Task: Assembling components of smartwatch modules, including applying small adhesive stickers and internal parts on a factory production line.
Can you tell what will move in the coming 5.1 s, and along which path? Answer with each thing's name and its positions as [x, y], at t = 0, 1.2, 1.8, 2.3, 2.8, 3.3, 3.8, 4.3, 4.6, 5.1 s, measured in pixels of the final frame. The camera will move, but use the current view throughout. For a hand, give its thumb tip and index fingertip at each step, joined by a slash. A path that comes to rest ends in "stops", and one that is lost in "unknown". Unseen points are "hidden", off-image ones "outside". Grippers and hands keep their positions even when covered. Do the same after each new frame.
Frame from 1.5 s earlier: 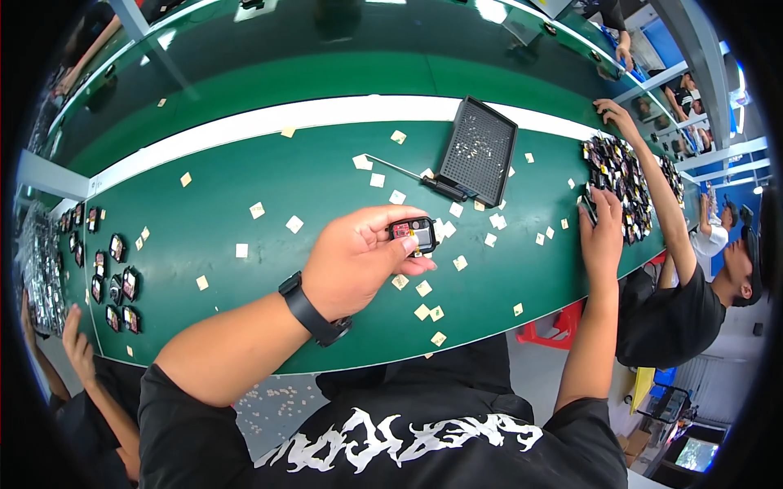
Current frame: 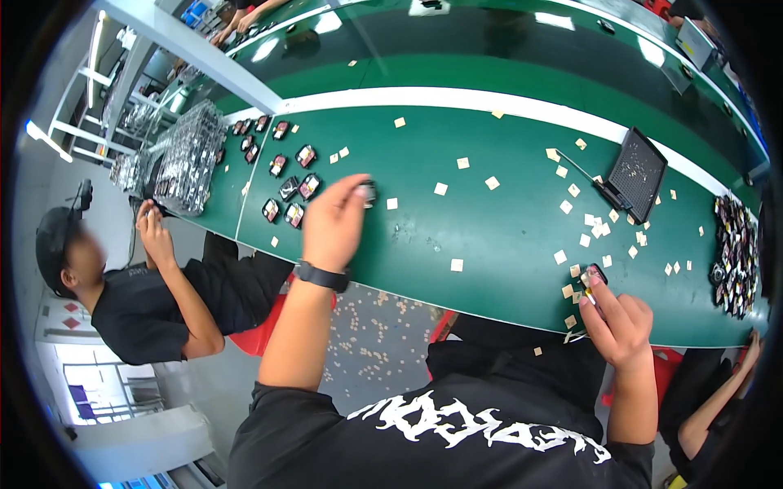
black smartwatch module: [366, 193] [328, 182] stops
black smartwatch module: [593, 279] [573, 281] [580, 225] [575, 222] [571, 216] [565, 216] [560, 214] [557, 216] [559, 215] [566, 226]
metal tweezers: [580, 336] [577, 287] [642, 232] [619, 236] [595, 239] [577, 246] [585, 249] [608, 244] [597, 240] [612, 224]
left hand: [361, 190]/[366, 178] [565, 230]/[575, 214] [578, 225]/[589, 208] [571, 217]/[585, 200] [565, 214]/[576, 201] [559, 209]/[577, 195] [558, 216]/[569, 201] [555, 221]/[556, 209] [555, 221]/[558, 209] [559, 231]/[569, 219]
right hand: [597, 298]/[592, 297] [560, 294]/[586, 267] [631, 245]/[634, 246] [604, 241]/[610, 275] [586, 249]/[594, 251] [574, 251]/[587, 255] [566, 249]/[578, 224] [571, 229]/[573, 230] [568, 228]/[567, 226] [572, 226]/[592, 230]

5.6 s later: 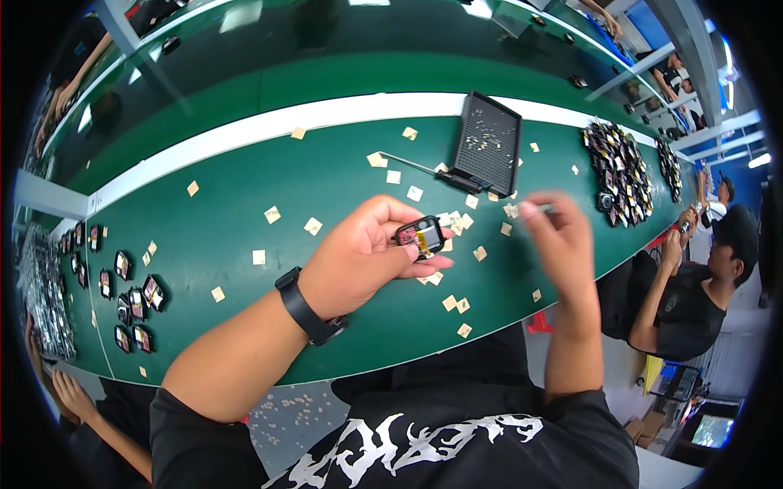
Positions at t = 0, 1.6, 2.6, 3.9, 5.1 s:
black smartwatch module: [420, 237] [107, 351] hidden [95, 352] hidden
black smartwatch module: hidden hidden [474, 220] [488, 214] [488, 232]
metal tweezers: [538, 208] hidden hidden hidden [515, 260]
left hand: [415, 244]/[425, 224] [111, 330]/[107, 326] [475, 242]/[471, 206] [488, 218]/[490, 200] [482, 229]/[492, 217]
right hand: [519, 210]/[523, 209] [599, 197]/[599, 175] [493, 200]/[475, 196] [545, 297]/[541, 288] [507, 259]/[514, 256]

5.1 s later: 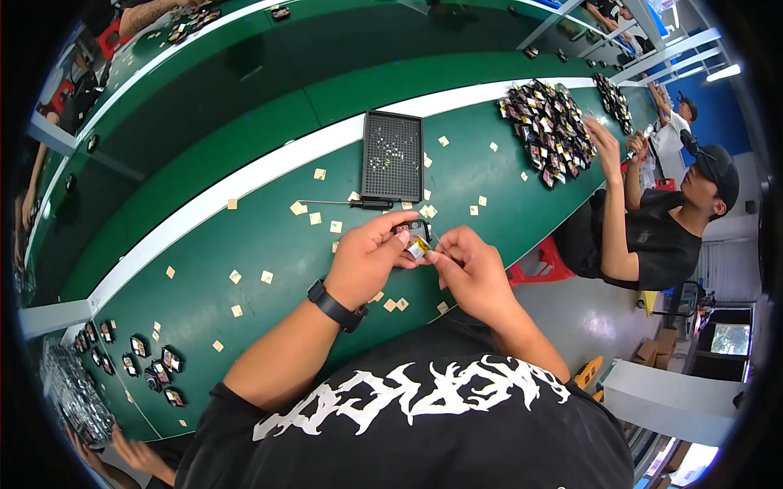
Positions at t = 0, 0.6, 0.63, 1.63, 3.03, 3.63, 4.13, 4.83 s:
black smartwatch module: [414, 236] [411, 238] [411, 238] [418, 241] [422, 238] [494, 278] [494, 291] [166, 356]
metal tweezers: [443, 254] [448, 255] [448, 255] [455, 229] hidden hidden [495, 293] [527, 166]
left hand: [406, 235]/[415, 220] [410, 239]/[411, 229] [409, 239]/[411, 229] [412, 248]/[420, 234] [405, 241]/[417, 217] [453, 304]/[467, 240] [453, 312]/[476, 256] [164, 356]/[155, 345]
right hand: [435, 255]/[442, 250] [430, 257]/[429, 243] [431, 256]/[429, 245] [426, 239]/[436, 232] [461, 234]/[460, 266] [501, 263]/[500, 256] [493, 296]/[503, 281] [525, 170]/[534, 157]

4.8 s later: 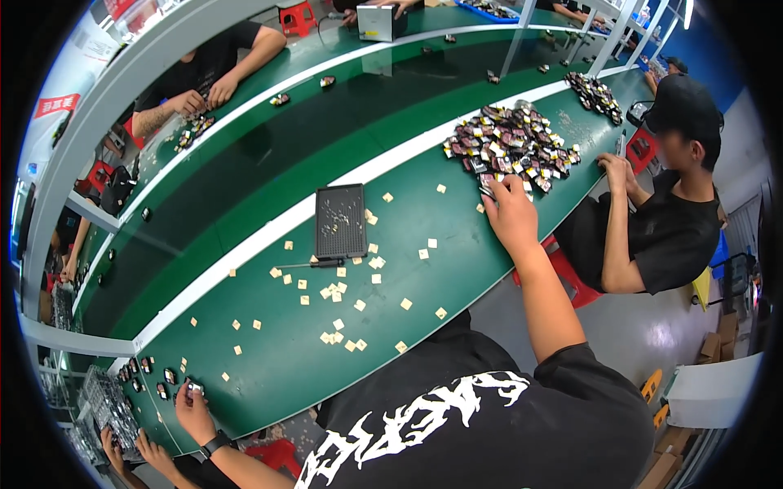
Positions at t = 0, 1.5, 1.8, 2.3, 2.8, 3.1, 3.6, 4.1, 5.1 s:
black smartwatch module: [492, 186] [329, 338] [331, 338] [328, 340] [326, 343] [324, 344] [317, 344] [302, 344] [301, 346]
metal tweezers: [488, 196] [378, 329] [371, 331] [371, 332] [373, 333] [381, 331] [370, 342] [350, 345] hidden
small tan sticker backing: hidden hidden hidden hidden hidden [362, 335] [360, 345] [341, 349] [347, 299]
left hand: [194, 391]/[188, 383] [344, 336]/[336, 324] [347, 337]/[339, 325] [345, 338]/[342, 326] [344, 338]/[343, 325] [343, 337]/[341, 324] [343, 335]/[337, 320] [329, 330]/[326, 320] [334, 332]/[328, 318]
right hand: [487, 200]/[493, 184] [383, 338]/[379, 328] [374, 335]/[370, 329] [376, 336]/[374, 331] [372, 339]/[369, 332] [375, 339]/[376, 330] [366, 348]/[355, 335] [350, 345]/[337, 335] [340, 323]/[347, 323]

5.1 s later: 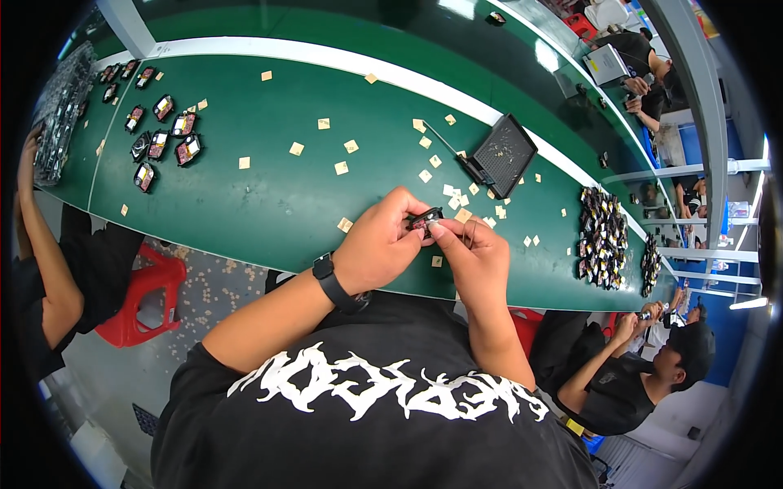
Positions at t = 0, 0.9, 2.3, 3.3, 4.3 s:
black smartwatch module: [423, 221] [432, 253] [177, 162] [212, 163] [212, 163]
black smartwatch module: hidden hidden [581, 272] [456, 238] [447, 248]
metal tweezers: hidden hidden [570, 278] [453, 286] [461, 269]
small tan sticker backing: [464, 216] [482, 240] hidden hidden hidden
left hand: [419, 229]/[428, 213] [428, 260]/[443, 245] [179, 161]/[173, 150] [449, 238]/[457, 222] [436, 257]/[450, 226]
right hand: [434, 229]/[436, 233] [456, 255]/[455, 252] [565, 273]/[577, 271] [458, 274]/[470, 262] [463, 280]/[470, 276]

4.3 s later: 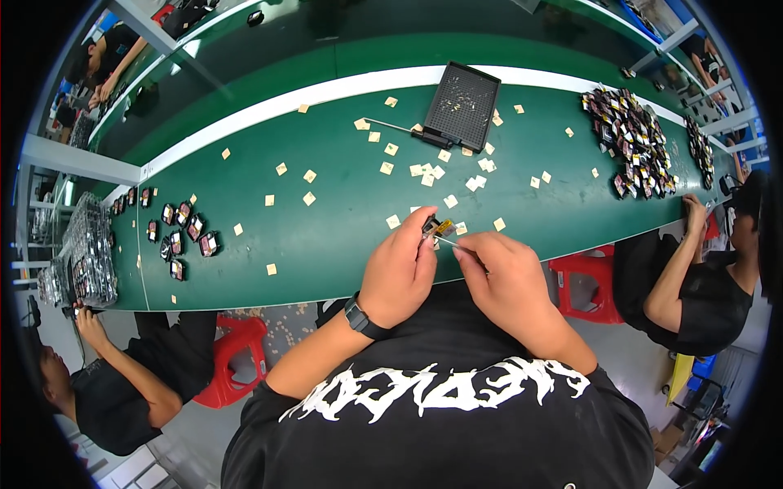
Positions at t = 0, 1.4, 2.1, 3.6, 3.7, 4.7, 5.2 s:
black smartwatch module: [436, 227] [426, 233] [429, 231] [416, 242] [416, 242] [183, 266] [189, 267]
metal tweezers: [455, 244] [460, 240] hidden hidden hidden [588, 190] [485, 283]
left hand: [429, 240]/[430, 205] [428, 244]/[434, 218] [432, 250]/[437, 215] [412, 267]/[434, 214] [411, 268]/[434, 214] [201, 247]/[197, 245] [188, 269]/[174, 263]
right hand: [463, 254]/[467, 248] [447, 253]/[447, 236] [452, 244]/[445, 236] [624, 187]/[628, 172] [624, 186]/[629, 172] [596, 209]/[596, 199] [489, 247]/[479, 242]

